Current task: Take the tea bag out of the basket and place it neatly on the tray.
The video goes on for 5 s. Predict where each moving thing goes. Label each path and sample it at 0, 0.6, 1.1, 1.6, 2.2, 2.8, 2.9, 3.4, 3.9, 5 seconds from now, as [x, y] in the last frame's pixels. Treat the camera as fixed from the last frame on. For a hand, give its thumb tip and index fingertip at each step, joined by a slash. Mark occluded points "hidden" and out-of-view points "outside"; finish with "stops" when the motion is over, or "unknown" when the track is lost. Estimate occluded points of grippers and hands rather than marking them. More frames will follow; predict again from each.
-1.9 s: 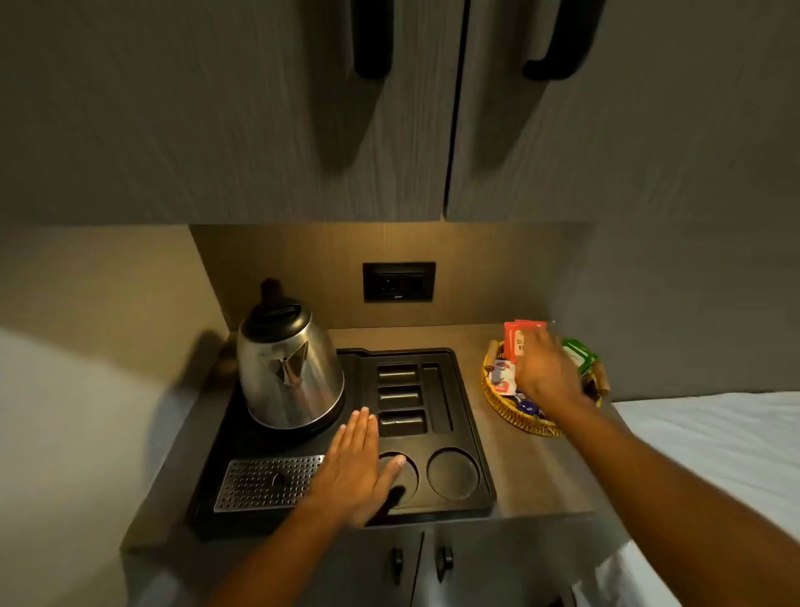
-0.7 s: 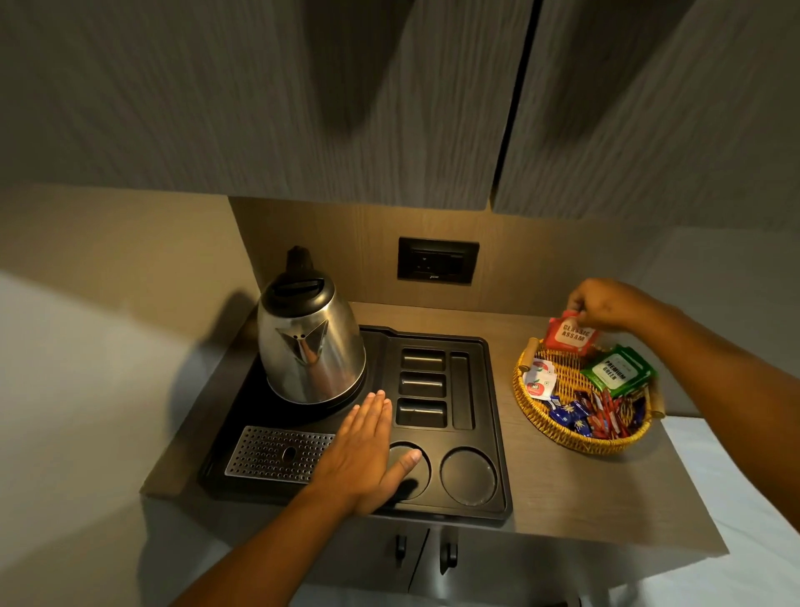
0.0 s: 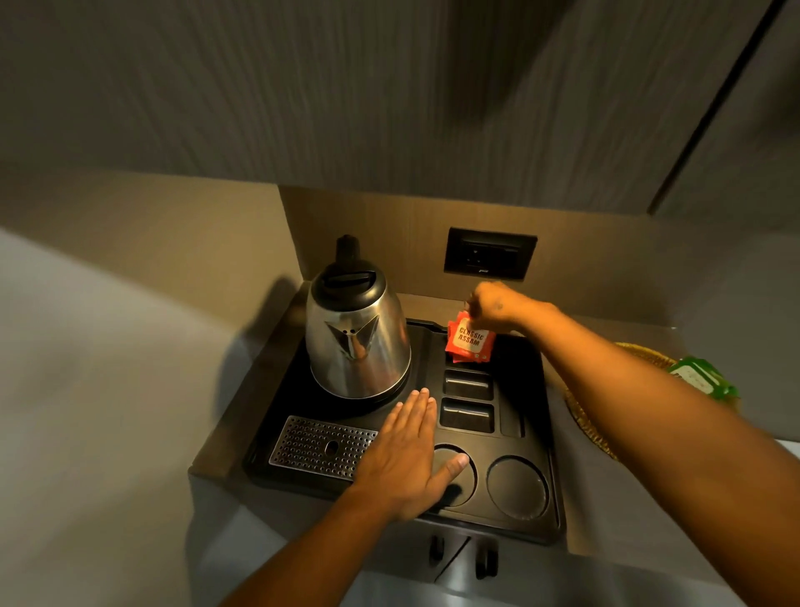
green Premium Green tea bags: [700, 379] [700, 379] [690, 367] [470, 372] stops
white sachet with red logo: [599, 391] [599, 391] [599, 391] [599, 391] [606, 392] [614, 393] [603, 382] [469, 412] stops
right hand: [471, 325]/[466, 316] [652, 345]/[667, 333] [692, 365]/[706, 355] [476, 366]/[465, 353] [556, 358]/[554, 332] [623, 389]/[622, 390] [611, 382]/[612, 381] [537, 392]/[549, 390] [609, 417]/[627, 416] [632, 390]/[642, 402]

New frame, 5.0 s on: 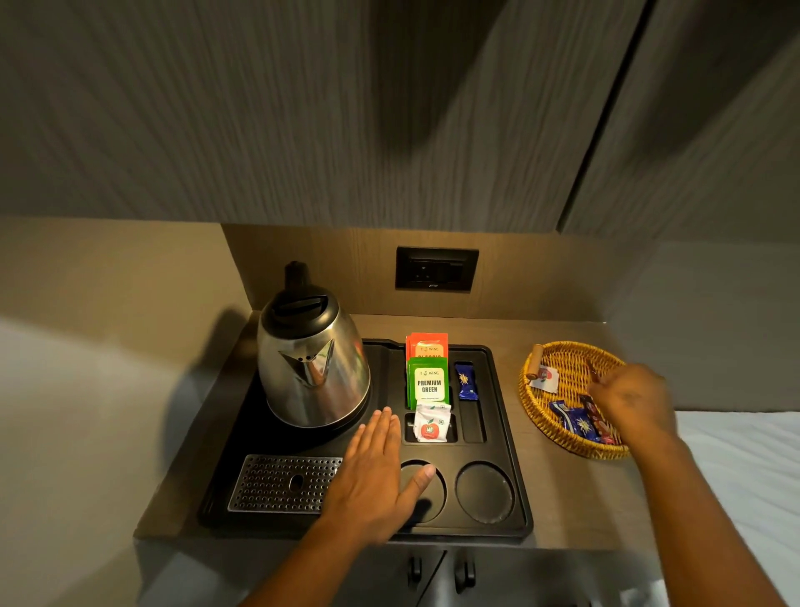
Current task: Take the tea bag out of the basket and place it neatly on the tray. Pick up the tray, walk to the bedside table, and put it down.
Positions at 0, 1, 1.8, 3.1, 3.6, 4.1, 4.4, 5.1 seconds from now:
red Classic Assam tea bags: [428, 348] [428, 348] [423, 342] hidden hidden hidden hidden outside
green Premium Green tea bags: [428, 382] [428, 382] [425, 371] hidden hidden hidden hidden outside
white sachet with red logo: [431, 422] [431, 422] [427, 413] hidden hidden hidden hidden outside
blue sachet: [466, 382] [466, 382] [465, 370] hidden hidden hidden hidden outside
red-brown coffee sachet: hidden [473, 414] [474, 402] hidden hidden hidden hidden outside
black tray: [372, 436] [376, 442] [366, 428] hidden hidden hidden hidden outside
steel electric kettle: [312, 358] [312, 358] [298, 339] hidden hidden hidden hidden outside
left hand: [432, 466]/[398, 409] [265, 428]/[259, 430] [231, 378]/[225, 403] unknown
right hand: [573, 383]/[583, 392] [497, 410]/[502, 428] [505, 393]/[505, 412] unknown

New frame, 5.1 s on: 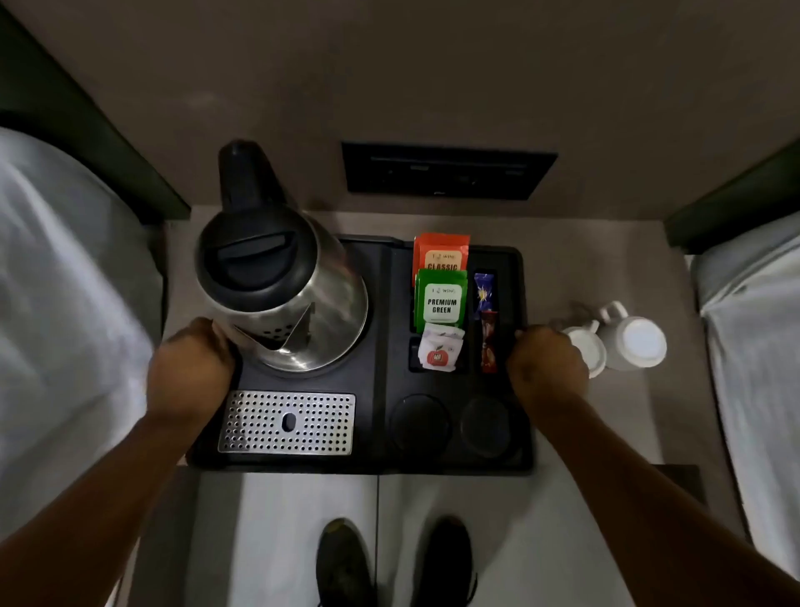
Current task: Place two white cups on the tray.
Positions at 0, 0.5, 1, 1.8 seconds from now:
steel electric kettle: [280, 285] [275, 270] stops
white cup: [586, 352] [586, 352] [597, 348] [431, 408]
white cup: [635, 342] [635, 342] [627, 340] [483, 406]
left hand: [208, 346]/[207, 360] [283, 382]/[245, 386] [587, 381]/[588, 318] [446, 438]/[427, 373]
right hand: [523, 334]/[524, 352] [610, 353]/[619, 320] [597, 363]/[639, 322] [459, 440]/[494, 367]

